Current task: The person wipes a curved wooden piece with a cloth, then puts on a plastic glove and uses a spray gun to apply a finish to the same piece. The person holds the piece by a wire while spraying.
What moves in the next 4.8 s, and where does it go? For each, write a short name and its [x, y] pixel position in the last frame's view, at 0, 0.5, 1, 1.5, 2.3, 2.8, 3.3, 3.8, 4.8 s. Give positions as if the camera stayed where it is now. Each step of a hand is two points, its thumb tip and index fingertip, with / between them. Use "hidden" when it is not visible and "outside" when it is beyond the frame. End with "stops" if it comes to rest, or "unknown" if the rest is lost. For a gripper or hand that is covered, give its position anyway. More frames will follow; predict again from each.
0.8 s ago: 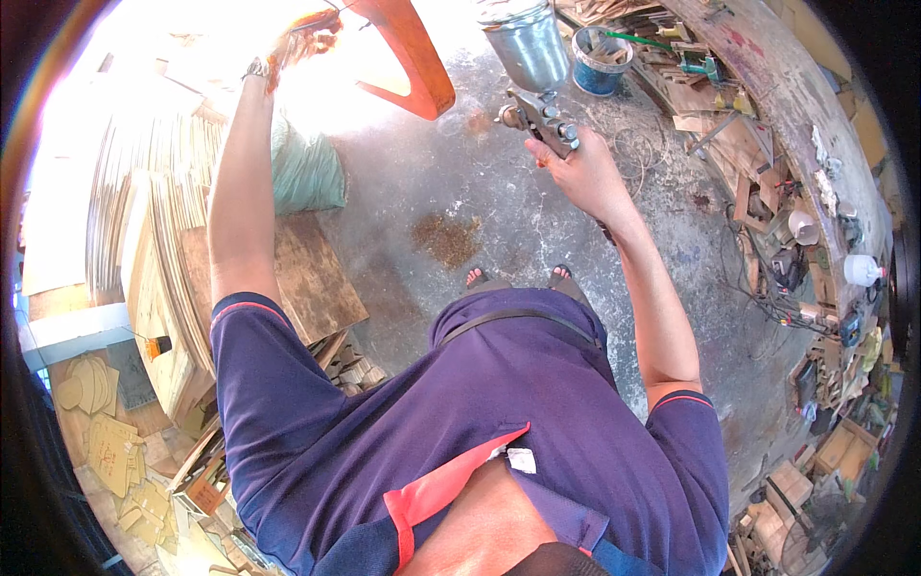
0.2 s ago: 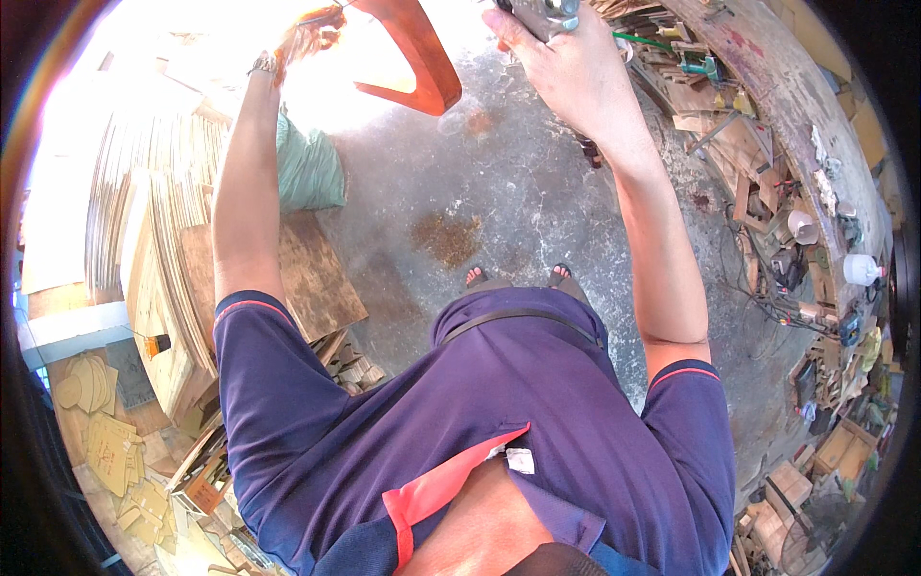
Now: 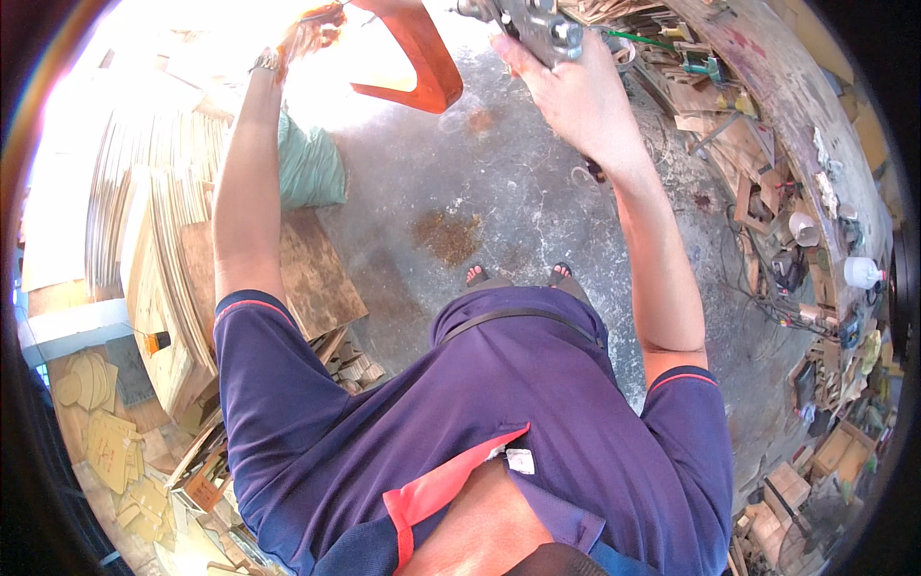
curved orange-brown wooden piece: [427, 60] [424, 62] [423, 59] [423, 58] [407, 56] [404, 61] [413, 62] [403, 64] [441, 60]
metal spray gun with cup: [530, 22] [535, 117] [541, 123] [540, 139] [545, 135] [549, 123] [547, 128] [537, 136] [545, 138]
left hand: [311, 24]/[333, 14] [288, 33]/[329, 9] [305, 17]/[323, 11] [301, 8]/[321, 7] [284, 18]/[311, 7] [265, 30]/[304, 15] [271, 35]/[313, 16] [278, 27]/[310, 16] [312, 10]/[326, 12]
right hand: [497, 36]/[513, 37] [523, 146]/[529, 141] [523, 146]/[531, 127] [527, 159]/[530, 156] [538, 151]/[540, 158] [540, 141]/[544, 139] [538, 146]/[538, 140] [529, 158]/[532, 153] [530, 165]/[537, 162]

